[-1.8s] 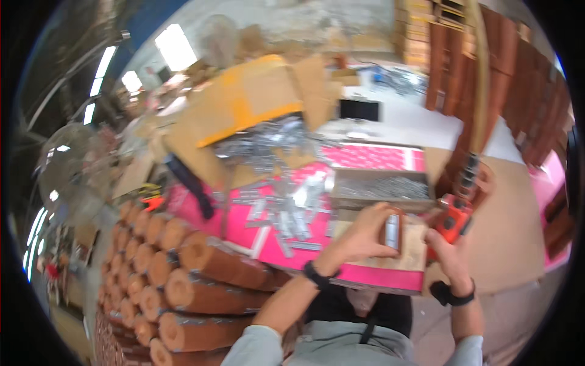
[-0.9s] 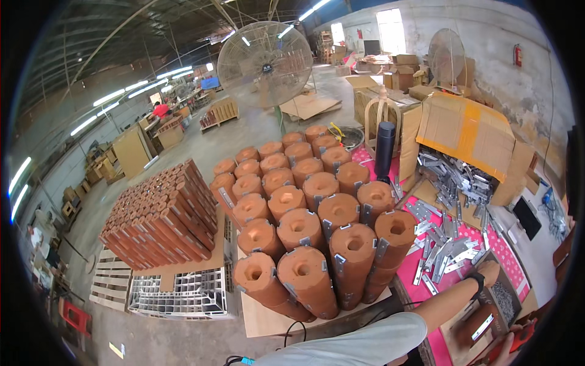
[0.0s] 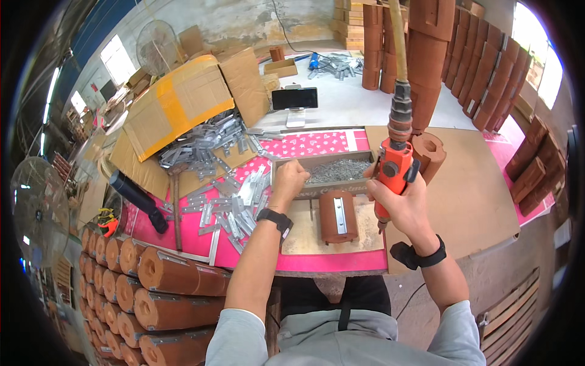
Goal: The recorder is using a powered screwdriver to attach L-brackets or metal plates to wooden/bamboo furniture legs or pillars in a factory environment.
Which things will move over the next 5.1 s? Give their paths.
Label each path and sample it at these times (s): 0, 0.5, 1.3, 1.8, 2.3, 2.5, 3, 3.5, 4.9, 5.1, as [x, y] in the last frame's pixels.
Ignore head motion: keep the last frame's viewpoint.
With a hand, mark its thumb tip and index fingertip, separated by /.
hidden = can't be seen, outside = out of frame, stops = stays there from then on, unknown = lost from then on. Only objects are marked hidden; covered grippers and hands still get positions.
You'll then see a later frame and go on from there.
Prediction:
orange powered screwdriver: [396, 167] [371, 139] [358, 141] [344, 132] [342, 133] [338, 137] [351, 144] [355, 146] [347, 150] [350, 148]
left hand: [308, 174]/[301, 173] [318, 214]/[319, 203] [338, 224]/[333, 202] [334, 211]/[334, 191] [333, 206]/[334, 191] [333, 210]/[333, 194] [340, 225]/[336, 195] [340, 225]/[337, 192] [309, 166]/[307, 165] [306, 172]/[306, 170]
right hand: [371, 184]/[377, 162] [342, 161]/[352, 148] [328, 161]/[336, 145] [319, 151]/[334, 126] [320, 149]/[335, 129] [318, 156]/[334, 123] [320, 160]/[336, 129] [324, 164]/[335, 140] [321, 164]/[335, 137] [326, 162]/[339, 142]

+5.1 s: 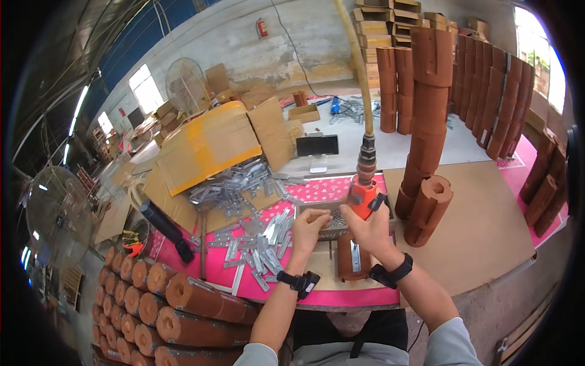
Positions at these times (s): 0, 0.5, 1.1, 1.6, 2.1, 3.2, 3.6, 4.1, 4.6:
orange powered screwdriver: [363, 195] [366, 190] [374, 194] [374, 198] [362, 200] [345, 212] [360, 220] [382, 209] [380, 215]
short brown wooden cylinder: [354, 256] [354, 256] [354, 256] [354, 256] [354, 256] [344, 268] [342, 266] [350, 254] [348, 255]
left hand: [326, 216]/[326, 214] [326, 251]/[329, 245] [349, 266]/[346, 251] [353, 264]/[350, 251] [350, 262]/[351, 250] [350, 273]/[347, 249] [355, 280]/[348, 241] [359, 280]/[346, 232] [358, 280]/[345, 232]
right hand: [342, 208]/[353, 190] [346, 200]/[353, 192] [348, 211]/[352, 200] [345, 215]/[350, 202] [338, 217]/[349, 196] [332, 225]/[353, 192] [335, 232]/[355, 199] [353, 221]/[361, 205] [347, 228]/[359, 215]

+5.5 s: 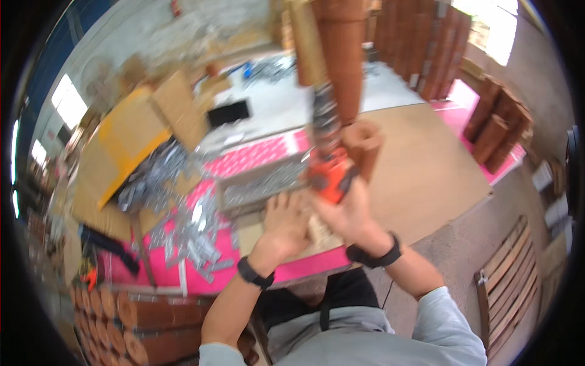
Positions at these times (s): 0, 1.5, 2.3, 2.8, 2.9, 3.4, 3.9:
orange powered screwdriver: [329, 172] [320, 178] [327, 181] [326, 180] [327, 180] [323, 182] [322, 182]
short brown wooden cylinder: [297, 222] [283, 229] stops
silver metal plate: hidden hidden hidden hidden [204, 209] [278, 223] [286, 232]
left hand: [309, 239]/[310, 206] [292, 251]/[281, 223] [205, 225]/[202, 218] [209, 221]/[205, 220] [210, 220]/[205, 218] [284, 244]/[287, 229] [297, 253]/[287, 237]
right hand: [302, 194]/[310, 165] [295, 197]/[302, 169] [306, 196]/[308, 177] [306, 199]/[309, 178] [307, 198]/[311, 178] [300, 200]/[307, 180] [298, 200]/[305, 178]

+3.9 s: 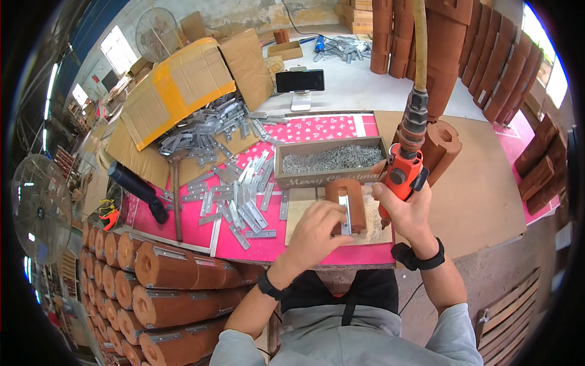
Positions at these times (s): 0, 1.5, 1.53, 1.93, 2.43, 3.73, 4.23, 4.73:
orange powered screwdriver: [402, 172] [402, 173] [402, 174] [400, 170] [402, 167] [383, 114] [366, 117] [354, 118]
left hand: [348, 238]/[343, 219] [347, 236]/[349, 191] [347, 237]/[349, 191] [348, 214]/[346, 187] [345, 218]/[340, 178] [331, 197]/[332, 187] [341, 207]/[338, 184] [340, 201]/[339, 182]
right hand: [374, 184]/[385, 163] [372, 190]/[385, 166] [372, 190]/[386, 166] [370, 185]/[383, 161] [373, 182]/[383, 157] [352, 134]/[363, 118] [333, 136]/[344, 119] [323, 139]/[336, 115]

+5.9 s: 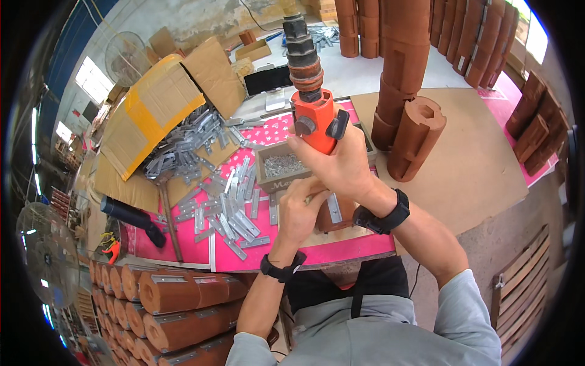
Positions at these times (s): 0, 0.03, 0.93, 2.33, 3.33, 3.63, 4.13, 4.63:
orange powered screwdriver: [314, 119] [314, 119] [327, 129] [345, 150] [345, 143] [376, 118] [393, 130] [388, 122]
short brown wooden cylinder: [335, 210] [335, 210] [335, 210] [322, 210] [327, 215] [331, 210] stops
left hand: [328, 191]/[324, 178] [328, 191]/[324, 178] [329, 207]/[327, 196] [347, 224]/[333, 183] [344, 227]/[331, 179] [299, 168]/[292, 152] [293, 164]/[294, 164] [294, 157]/[287, 160]
right hand: [291, 147]/[303, 102] [291, 147]/[303, 103] [297, 158]/[309, 115] [311, 170]/[317, 147] [315, 166]/[321, 140] [340, 139]/[351, 121] [365, 145]/[368, 125] [353, 141]/[366, 121]

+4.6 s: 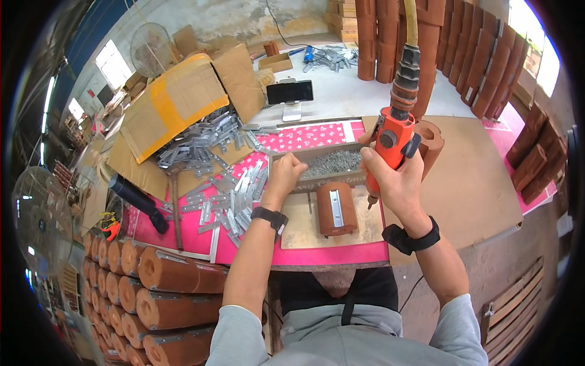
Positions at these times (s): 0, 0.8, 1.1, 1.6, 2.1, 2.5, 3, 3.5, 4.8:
orange powered screwdriver: [392, 138] [366, 118] [351, 119] [349, 123] [348, 125] [337, 124] [333, 128] [331, 129] [342, 136]
left hand: [304, 166]/[297, 169] [311, 194]/[315, 188] [319, 208]/[322, 202] [331, 212]/[326, 193] [333, 208]/[328, 193] [330, 200]/[326, 184] [331, 200]/[329, 184] [332, 199]/[329, 186] [345, 226]/[329, 179]
right hand: [361, 151]/[374, 136] [337, 135]/[346, 122] [323, 137]/[334, 124] [315, 144]/[325, 127] [317, 144]/[327, 127] [311, 143]/[324, 117] [312, 147]/[328, 111] [309, 147]/[327, 110] [313, 157]/[324, 128]

